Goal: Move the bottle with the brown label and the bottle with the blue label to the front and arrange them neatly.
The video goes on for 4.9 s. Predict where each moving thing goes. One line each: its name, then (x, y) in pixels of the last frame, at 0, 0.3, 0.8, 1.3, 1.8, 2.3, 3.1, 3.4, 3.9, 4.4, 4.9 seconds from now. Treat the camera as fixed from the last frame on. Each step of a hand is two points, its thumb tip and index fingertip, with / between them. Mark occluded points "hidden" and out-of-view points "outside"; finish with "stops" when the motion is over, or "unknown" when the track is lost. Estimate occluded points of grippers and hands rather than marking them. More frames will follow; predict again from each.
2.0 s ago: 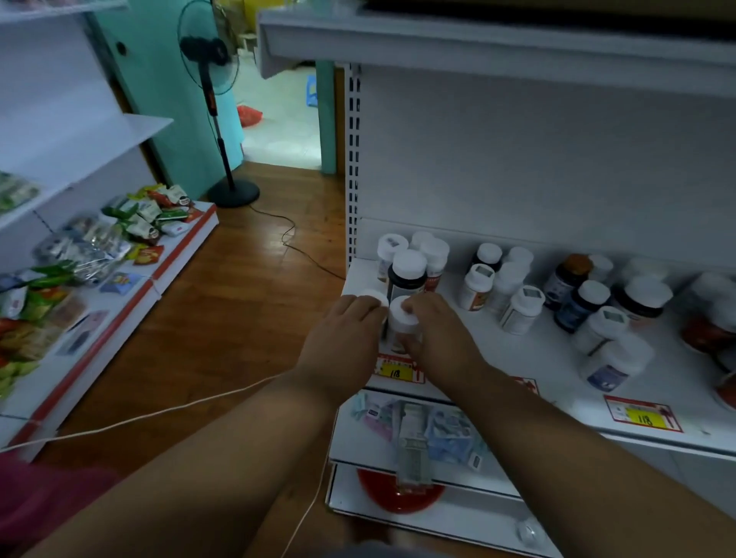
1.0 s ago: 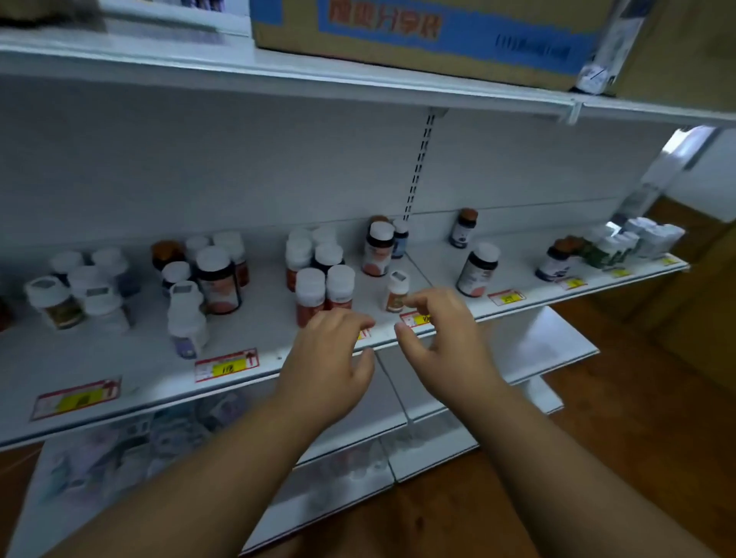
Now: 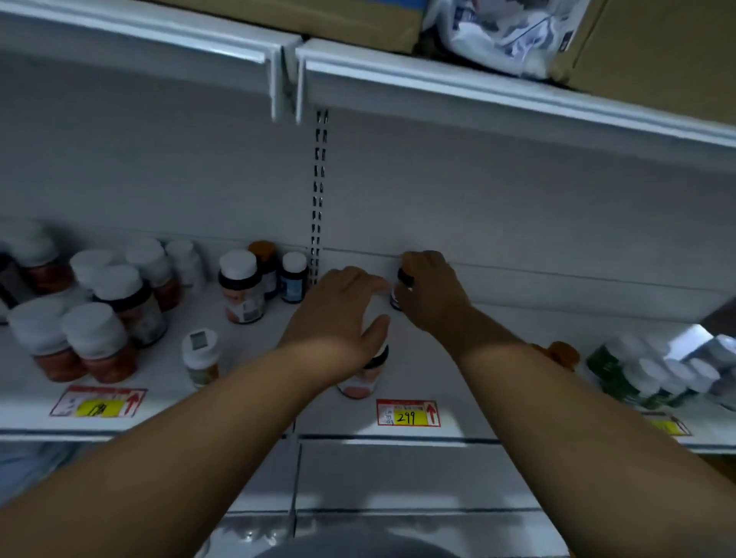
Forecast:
purple bottle with orange cap: (401, 285) (395, 292) (457, 309) (521, 301) (544, 315) (574, 370) stops
dark bottle with blue label: (293, 277) (293, 277) (293, 277) (293, 277) (293, 277) (293, 277) (293, 277) (293, 277) (288, 286) (286, 278) outside
left hand: (383, 317)/(384, 285) (387, 312)/(383, 281) (483, 328)/(449, 269) (536, 355)/(522, 320) (565, 378)/(543, 335) (565, 374)/(558, 335) (489, 342)/(457, 312) (332, 347)/(313, 314) (256, 336)/(240, 306) (220, 326)/(205, 295) outside
right hand: (399, 284)/(407, 263) (403, 276)/(413, 264) (486, 275)/(488, 274) (542, 280)/(552, 277) (560, 316)/(567, 309) (583, 361)/(598, 355) (510, 319)/(512, 310) (349, 306)/(359, 303) (289, 281)/(292, 281) (288, 256)/(291, 249) outside

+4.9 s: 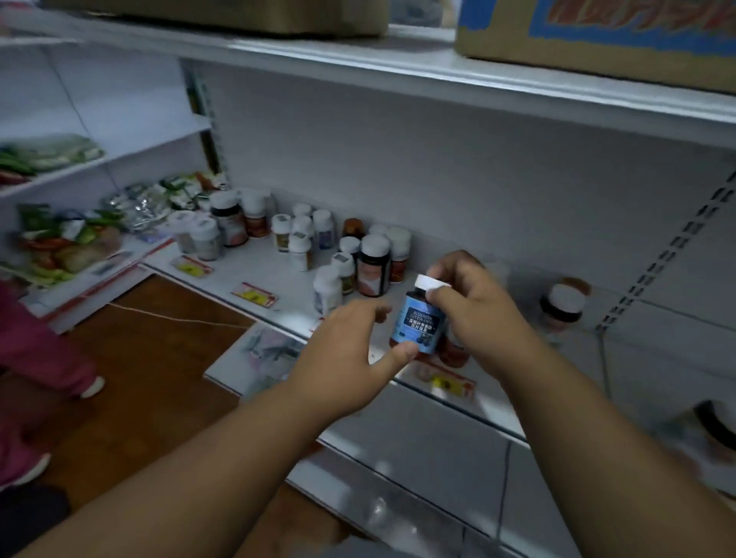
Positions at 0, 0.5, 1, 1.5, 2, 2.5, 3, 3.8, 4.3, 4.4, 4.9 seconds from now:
dark bottle with blue label: (420, 316) (272, 278) (250, 260) (247, 264) (245, 258) stops
black bottle with pink and white label: (559, 312) (559, 312) (559, 312) (559, 312) (559, 312) (559, 312) (559, 312) (577, 304) outside outside outside
left hand: (414, 343)/(393, 303) (269, 302)/(250, 275) (247, 276)/(247, 253) (243, 275)/(246, 258) (227, 262)/(228, 231) (399, 342)/(408, 302) (500, 342)/(510, 308) (561, 333)/(552, 299) outside outside outside
right hand: (429, 289)/(430, 283) (268, 261)/(270, 250) (239, 244)/(237, 234) (235, 248)/(236, 241) (247, 242)/(256, 229) (427, 315)/(439, 298) (562, 308)/(572, 295) (581, 297)/(610, 277) outside outside outside

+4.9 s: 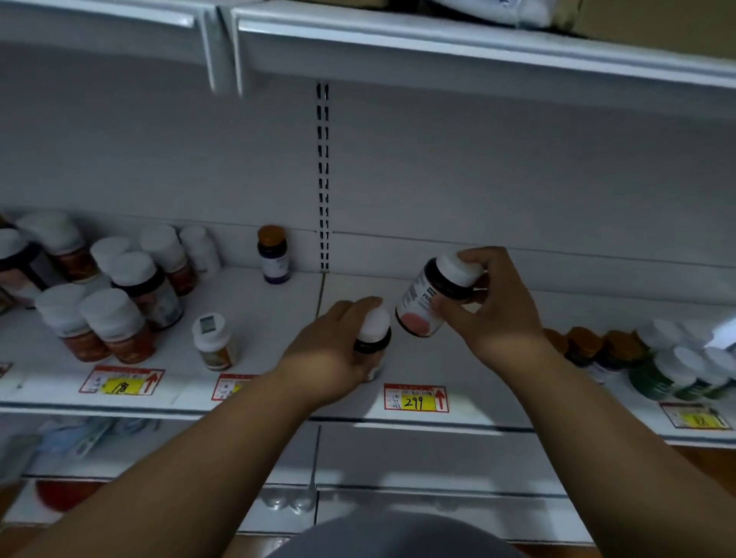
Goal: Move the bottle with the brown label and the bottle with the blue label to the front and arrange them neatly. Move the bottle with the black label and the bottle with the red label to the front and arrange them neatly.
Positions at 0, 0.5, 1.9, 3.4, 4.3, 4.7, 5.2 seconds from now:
black bottle with pink and white label: (438, 295) (413, 344) hidden (417, 343) stops
purple bottle with orange cap: (274, 254) (274, 254) (267, 269) (539, 304) (534, 316) stops
left hand: (383, 350)/(376, 293) (380, 350)/(377, 295) (212, 292)/(216, 252) (546, 364)/(555, 345) (505, 349)/(499, 322) (234, 380)/(223, 352) (77, 331)/(68, 306)
right hand: (434, 297)/(458, 261) (413, 355)/(416, 317) (256, 250)/(264, 242) (547, 305)/(551, 293) (522, 293)/(514, 277) (248, 331)/(251, 319) (111, 265)/(109, 250)

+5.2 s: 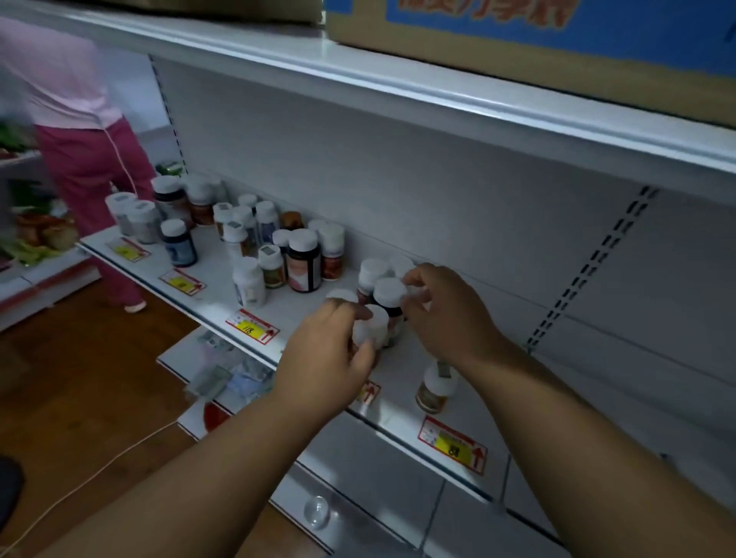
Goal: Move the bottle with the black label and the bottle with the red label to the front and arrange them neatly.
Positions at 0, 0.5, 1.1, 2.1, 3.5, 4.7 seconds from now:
black bottle with pink and white label: (390, 306) (394, 298) (469, 311) outside (701, 495) (701, 495)
red bottle with white cap: (404, 287) (404, 287) (404, 287) (404, 287) (399, 291) (390, 349)
left hand: (369, 339)/(368, 316) (336, 293)/(343, 276) (426, 334)/(450, 278) (690, 515)/(702, 456) (370, 288)/(371, 264) (371, 343)/(381, 301)
right hand: (405, 293)/(403, 279) (385, 303)/(390, 283) (499, 288)/(514, 275) outside (391, 294)/(404, 275) (370, 336)/(394, 316)

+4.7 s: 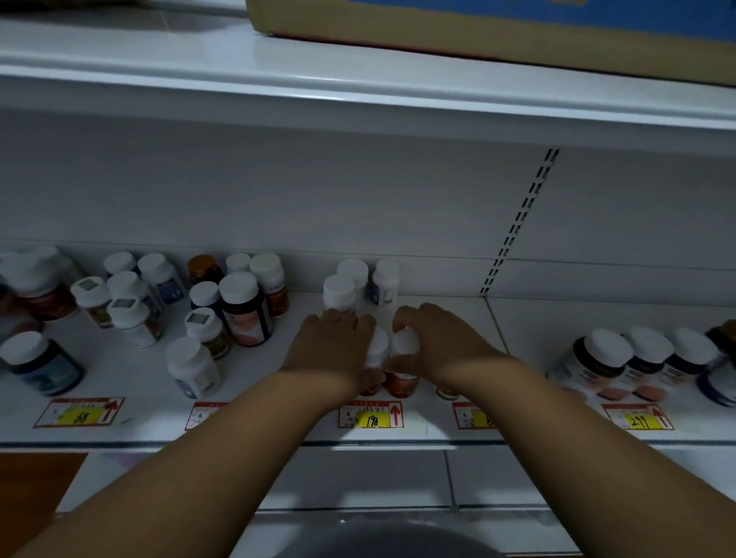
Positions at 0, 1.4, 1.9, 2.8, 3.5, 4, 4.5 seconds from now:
red bottle with white cap: (339, 295) (340, 311) hidden hidden (337, 325) stops
white bottle with blue label: (385, 283) hidden (380, 287) (363, 293) (229, 361) (224, 368) (227, 367)
white jar with gold label: (353, 276) (353, 276) (353, 276) (353, 276) (353, 276) (353, 276) (339, 267)
left hand: (386, 368)/(371, 320) (330, 356)/(324, 335) (351, 311)/(341, 298) (356, 310)/(358, 310) (162, 375)/(183, 340) (178, 381)/(179, 350) (196, 336)/(196, 317)
right hand: (383, 361)/(393, 329) (327, 293)/(323, 288) (380, 283)/(383, 266) (365, 241)/(360, 253) (217, 353)/(227, 339) (210, 366)/(219, 341) (294, 260)/(304, 250)

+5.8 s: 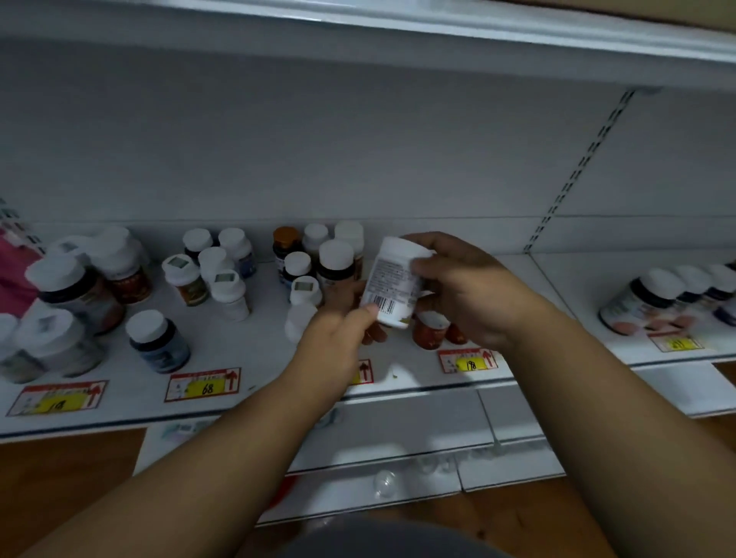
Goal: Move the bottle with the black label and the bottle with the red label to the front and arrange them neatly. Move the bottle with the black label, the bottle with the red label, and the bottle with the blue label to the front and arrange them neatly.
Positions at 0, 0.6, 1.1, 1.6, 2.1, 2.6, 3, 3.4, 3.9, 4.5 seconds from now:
white jar with gold label: (394, 282) (301, 327) (84, 315) (108, 311) (113, 346) (95, 344) stops
black bottle with pink and white label: (336, 263) (336, 263) (336, 263) (336, 263) (336, 263) (336, 263) (336, 263) (336, 263) (335, 271) (427, 262)
left hand: (372, 305)/(387, 290) (288, 380)/(269, 338) outside (25, 357)/(33, 312) (31, 359)/(40, 318) (26, 363)/(29, 321) (88, 332)/(92, 297) (245, 304)/(238, 276) (308, 295)/(298, 273) (418, 301)/(389, 241)
right hand: (411, 263)/(396, 251) (270, 310)/(273, 288) (15, 306)/(36, 268) (43, 315)/(64, 282) (70, 353)/(81, 321) (49, 354)/(64, 314) (131, 310)/(131, 288) (308, 257)/(300, 236) (330, 262)/(323, 234) (457, 239)/(468, 209)

